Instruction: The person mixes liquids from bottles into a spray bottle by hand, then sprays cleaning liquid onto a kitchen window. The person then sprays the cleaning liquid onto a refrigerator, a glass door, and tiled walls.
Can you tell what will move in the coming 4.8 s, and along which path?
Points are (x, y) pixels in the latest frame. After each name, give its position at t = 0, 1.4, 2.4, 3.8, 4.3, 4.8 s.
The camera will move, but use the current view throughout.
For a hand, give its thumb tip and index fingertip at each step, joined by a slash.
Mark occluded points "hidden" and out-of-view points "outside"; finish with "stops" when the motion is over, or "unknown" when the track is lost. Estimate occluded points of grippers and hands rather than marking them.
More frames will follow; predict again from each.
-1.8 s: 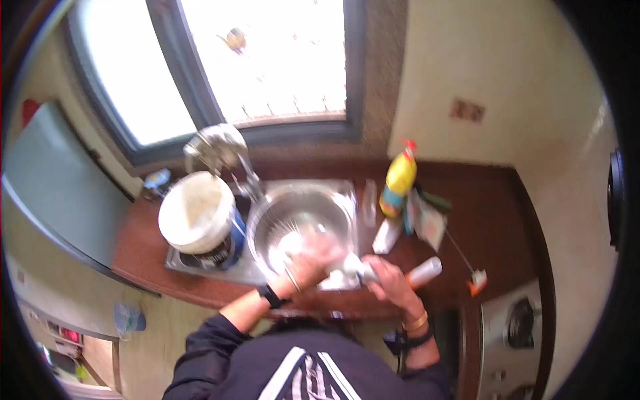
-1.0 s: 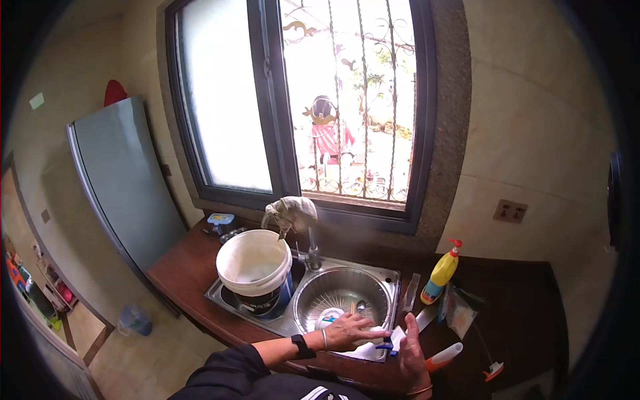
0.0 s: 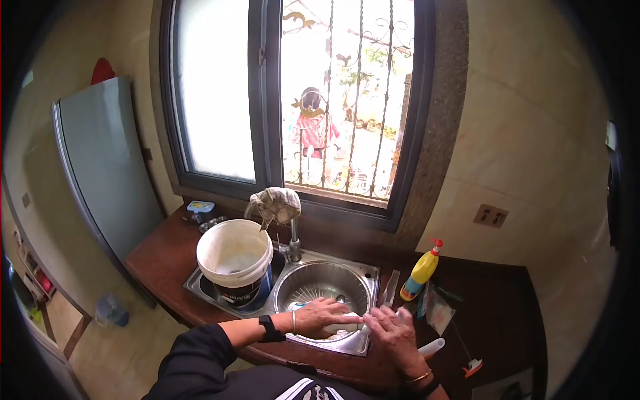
white spray bottle with blue label: (325, 316) (316, 318) (275, 308) hidden hidden hidden
left hand: (333, 335)/(363, 320) (332, 338)/(355, 335) (305, 325)/(308, 315) unknown
right hand: (373, 329)/(369, 313) (353, 350)/(359, 338) (318, 325)/(337, 308) unknown

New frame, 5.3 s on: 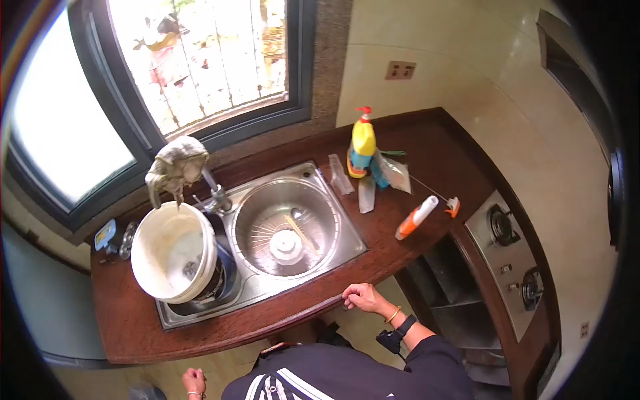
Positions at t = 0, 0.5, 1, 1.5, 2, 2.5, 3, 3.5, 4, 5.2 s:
yellow detergent bottle with red pump: (361, 146) (361, 146) (361, 146) (361, 146) (345, 140) (356, 187) (392, 242) stops
left hand: (201, 368)/(200, 376) (243, 306)/(234, 306) (320, 225)/(312, 215) (368, 139)/(352, 131) (344, 121)/(333, 118) (364, 174)/(357, 167) (396, 233)/(398, 222) (391, 221)/(401, 203) (431, 236)/(432, 221) (429, 219)/(425, 221)
right hand: (349, 297)/(344, 298) (409, 283)/(404, 280) (460, 208)/(457, 204) (475, 216)/(472, 214) (476, 223)/(473, 222) (478, 206)/(475, 206) (454, 229)/(455, 223) (444, 231)/(448, 218) (416, 224)/(419, 201) (421, 221)/(420, 204)

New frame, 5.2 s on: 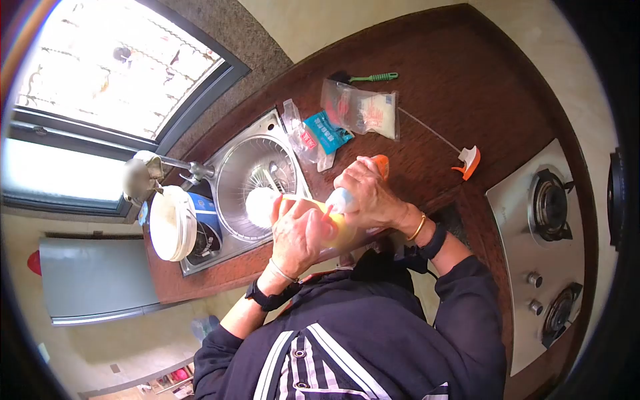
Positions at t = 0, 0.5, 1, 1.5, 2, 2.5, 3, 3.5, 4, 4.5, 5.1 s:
orange spray bottle with white neck: (360, 184) (361, 187) (359, 191) (360, 191) (360, 191) (355, 195) (353, 199) (353, 199) (355, 196) stops
left hand: (325, 221)/(322, 222) (334, 224)/(324, 220) (332, 233)/(317, 224) (327, 227)/(320, 225) (320, 207)/(324, 206) (332, 230)/(313, 221) (318, 217)/(315, 219) (321, 206)/(318, 210) (313, 211)/(314, 216) stops

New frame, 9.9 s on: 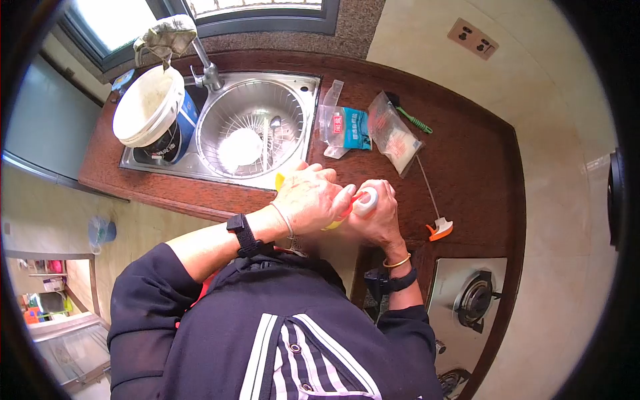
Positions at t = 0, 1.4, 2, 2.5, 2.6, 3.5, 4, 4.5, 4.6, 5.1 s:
left hand: (350, 194)/(336, 202) (341, 198)/(346, 178) (353, 191)/(341, 188) (352, 187)/(335, 196) (353, 187)/(334, 197) (355, 184)/(339, 195) stops

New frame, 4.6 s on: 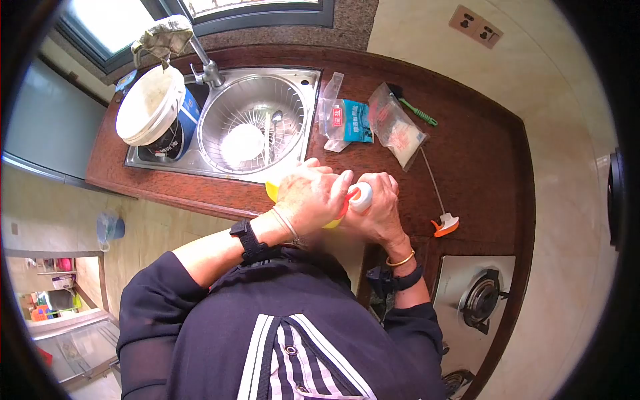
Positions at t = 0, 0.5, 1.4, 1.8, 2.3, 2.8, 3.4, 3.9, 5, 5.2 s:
orange spray bottle with white neck: (369, 194) (377, 185) (379, 186) (379, 186) (376, 193) (376, 186) (381, 204) (409, 180) (237, 77) (221, 103)
left hand: (349, 180)/(335, 190) (348, 182)/(333, 187) (350, 175)/(335, 188) (352, 175)/(333, 184) (348, 177)/(334, 191) (347, 180)/(331, 191) (351, 195)/(337, 192) (353, 173)/(350, 164) (234, 72)/(239, 57) (221, 97)/(226, 83)
right hand: (349, 203)/(362, 184) (354, 197)/(362, 175) (356, 199)/(366, 175) (357, 195)/(366, 174) (353, 203)/(365, 181) (354, 200)/(361, 177) (366, 212)/(381, 189) (410, 169)/(425, 148) (311, 203)/(316, 186) (306, 198)/(310, 189)

